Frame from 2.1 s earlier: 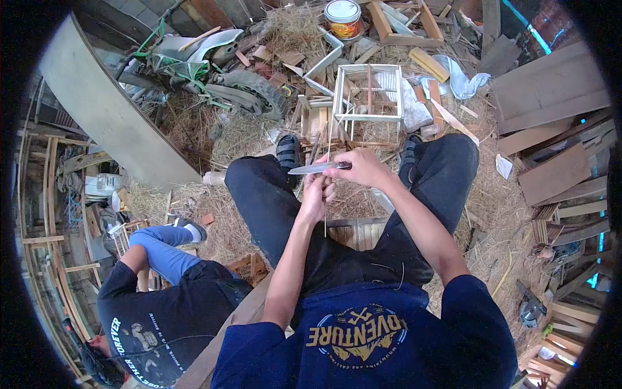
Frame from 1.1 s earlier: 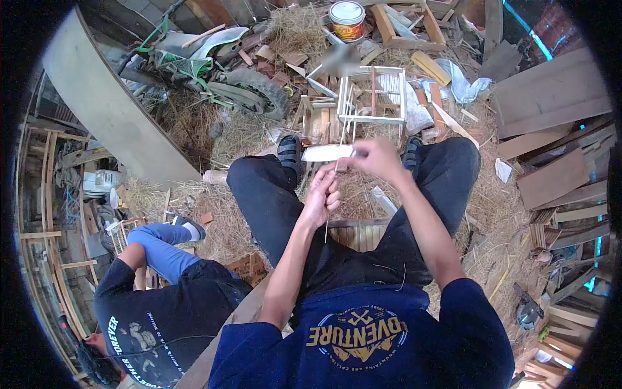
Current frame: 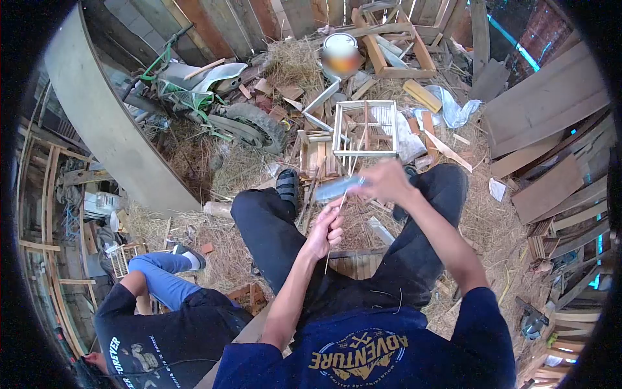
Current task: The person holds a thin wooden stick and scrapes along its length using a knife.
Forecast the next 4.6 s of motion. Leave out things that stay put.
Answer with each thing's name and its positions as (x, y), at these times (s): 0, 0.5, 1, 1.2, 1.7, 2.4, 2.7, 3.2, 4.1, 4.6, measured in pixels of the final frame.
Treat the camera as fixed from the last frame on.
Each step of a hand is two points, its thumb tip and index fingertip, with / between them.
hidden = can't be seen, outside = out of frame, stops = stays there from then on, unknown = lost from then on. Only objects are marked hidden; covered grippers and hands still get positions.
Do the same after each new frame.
thin wooden stick: (339, 211) (336, 209) (338, 205) (352, 198) (334, 217) (326, 220) (326, 225) (323, 226) (328, 226) (327, 230)
knife with dark handle: (347, 185) (352, 163) (345, 176) (354, 152) (348, 170) (330, 183) (331, 195) (345, 171) (337, 180) (334, 196)
left hand: (336, 209)/(341, 201) (333, 207)/(338, 199) (335, 205)/(340, 196) (347, 206)/(354, 198) (338, 188)/(344, 186) (330, 192)/(334, 185) (329, 200)/(333, 187) (327, 202)/(333, 192) (329, 195)/(334, 190) (333, 201)/(335, 188)
right hand: (353, 191)/(366, 180) (355, 173)/(367, 165) (351, 179)/(356, 167) (356, 161)/(353, 158) (338, 179)/(339, 183) (336, 191)/(346, 185) (338, 200)/(350, 192) (350, 178)/(362, 174) (340, 189)/(354, 182) (341, 197)/(355, 189)

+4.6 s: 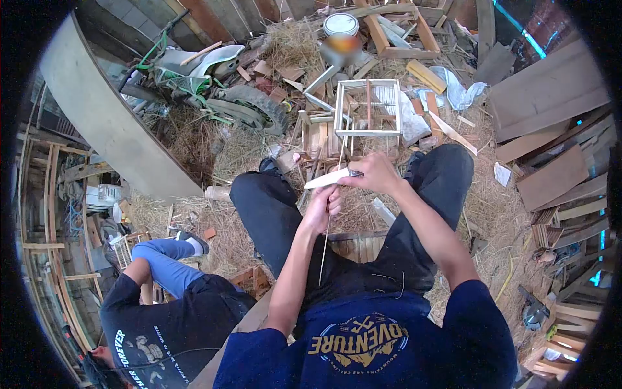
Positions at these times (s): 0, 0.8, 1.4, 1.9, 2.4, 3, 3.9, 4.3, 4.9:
knife with dark handle: (336, 177) (340, 155) (333, 177) (333, 178) (356, 135) (356, 136) (332, 172) (362, 130) (328, 179)
left hand: (334, 182)/(337, 169) (330, 177)/(332, 163) (330, 184)/(333, 168) (331, 183)/(334, 166) (335, 187)/(339, 171) (322, 175)/(327, 162) (328, 179)/(330, 165) (326, 177)/(331, 167) (331, 183)/(332, 168)
right hand: (343, 177)/(357, 170) (342, 165)/(355, 162) (337, 184)/(349, 174) (337, 185)/(353, 175) (358, 142)/(370, 144) (354, 144)/(366, 145) (337, 177)/(355, 168) (361, 138)/(369, 137) (332, 187)/(348, 178)

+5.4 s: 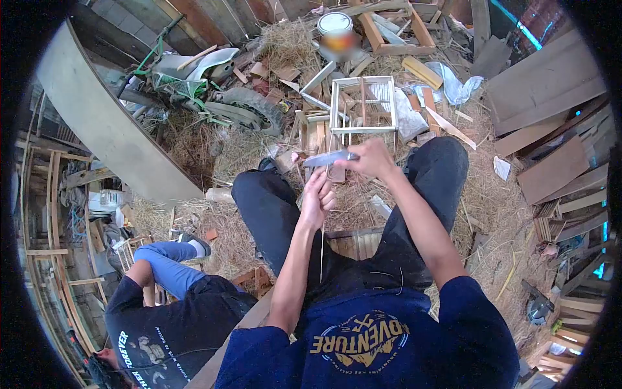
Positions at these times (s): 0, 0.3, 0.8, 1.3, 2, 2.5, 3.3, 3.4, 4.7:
knife with dark handle: (334, 158) (360, 125) (323, 175) (343, 136) (329, 167) (342, 139) (330, 159) (347, 124) (343, 143)
right hand: (337, 167)/(353, 161) (359, 132)/(375, 139) (329, 182)/(341, 172) (342, 144)/(354, 141) (334, 171)/(351, 164) (341, 149)/(354, 146) (335, 162)/(349, 155) (346, 133)/(356, 140) (334, 149)/(336, 153)

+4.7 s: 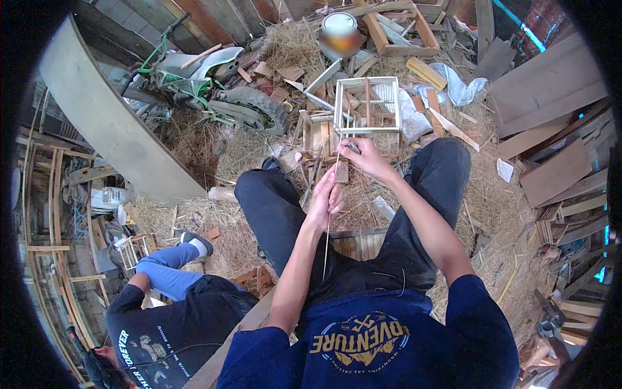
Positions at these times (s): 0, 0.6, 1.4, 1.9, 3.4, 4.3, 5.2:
knife with dark handle: (348, 143) (348, 145) (326, 168) (332, 165) (331, 156) (328, 174) (335, 168)
left hand: (332, 173)/(343, 165) (334, 173)/(340, 161) (328, 174)/(333, 168) (330, 176)/(336, 175) (324, 178)/(329, 168) (325, 182)/(332, 182) (325, 180)/(331, 173)
right hand: (339, 149)/(340, 153) (337, 150)/(339, 150) (330, 175)/(338, 168) (336, 174)/(350, 166) (336, 165)/(347, 161) (333, 182)/(349, 176) (340, 175)/(353, 173)

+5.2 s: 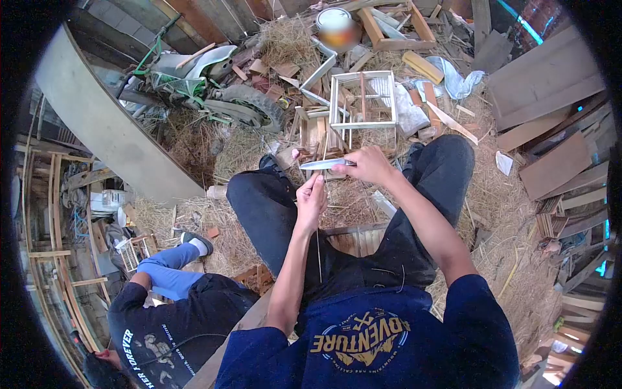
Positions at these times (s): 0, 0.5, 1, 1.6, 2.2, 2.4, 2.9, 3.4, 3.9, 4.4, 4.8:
knife with dark handle: (330, 163) (350, 140) (332, 150) (318, 177) (353, 127) (363, 126) (323, 179) (331, 172) (346, 150) (338, 154) (325, 180)
left hand: (320, 176)/(326, 169) (314, 177)/(320, 166) (313, 176)/(316, 167) (322, 179)/(328, 172) (322, 179)/(330, 170) (315, 177)/(319, 167) (327, 182)/(327, 166) (329, 180)/(335, 181) (327, 178)/(335, 170) stops
right hand: (335, 171)/(349, 169) (349, 146)/(366, 156) (329, 156)/(340, 158) (324, 183)/(335, 175) (358, 139)/(377, 143) (366, 135)/(383, 144) (330, 187)/(343, 179) (335, 180)/(351, 174) (351, 159)/(368, 157) (341, 164)/(357, 162) (331, 187)/(344, 179)

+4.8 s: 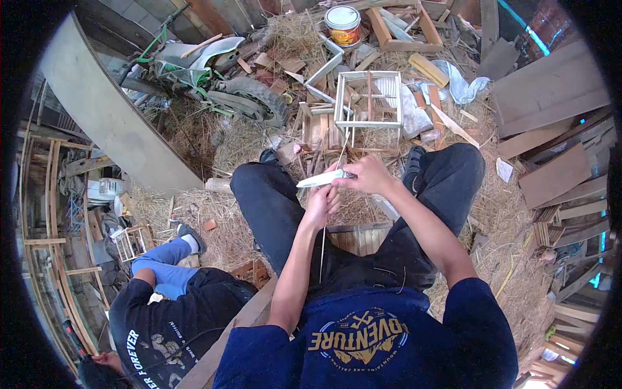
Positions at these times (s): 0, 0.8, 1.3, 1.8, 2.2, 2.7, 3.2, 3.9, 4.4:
thin wooden stick: (327, 207) (333, 205) (330, 207) (332, 208) (332, 208) (330, 208) (336, 209) (332, 214) (295, 187)
knife with dark handle: (329, 177) (352, 155) (334, 176) (345, 160) (335, 181) (347, 154) (360, 134) (352, 146) (354, 152)
right hand: (335, 185)/(348, 178) (355, 163)/(364, 163) (340, 184)/(347, 173) (350, 168)/(357, 165) (340, 189)/(352, 181) (352, 158)/(367, 165) (361, 142)/(372, 148) (359, 155)/(357, 144) (351, 164)/(352, 163)

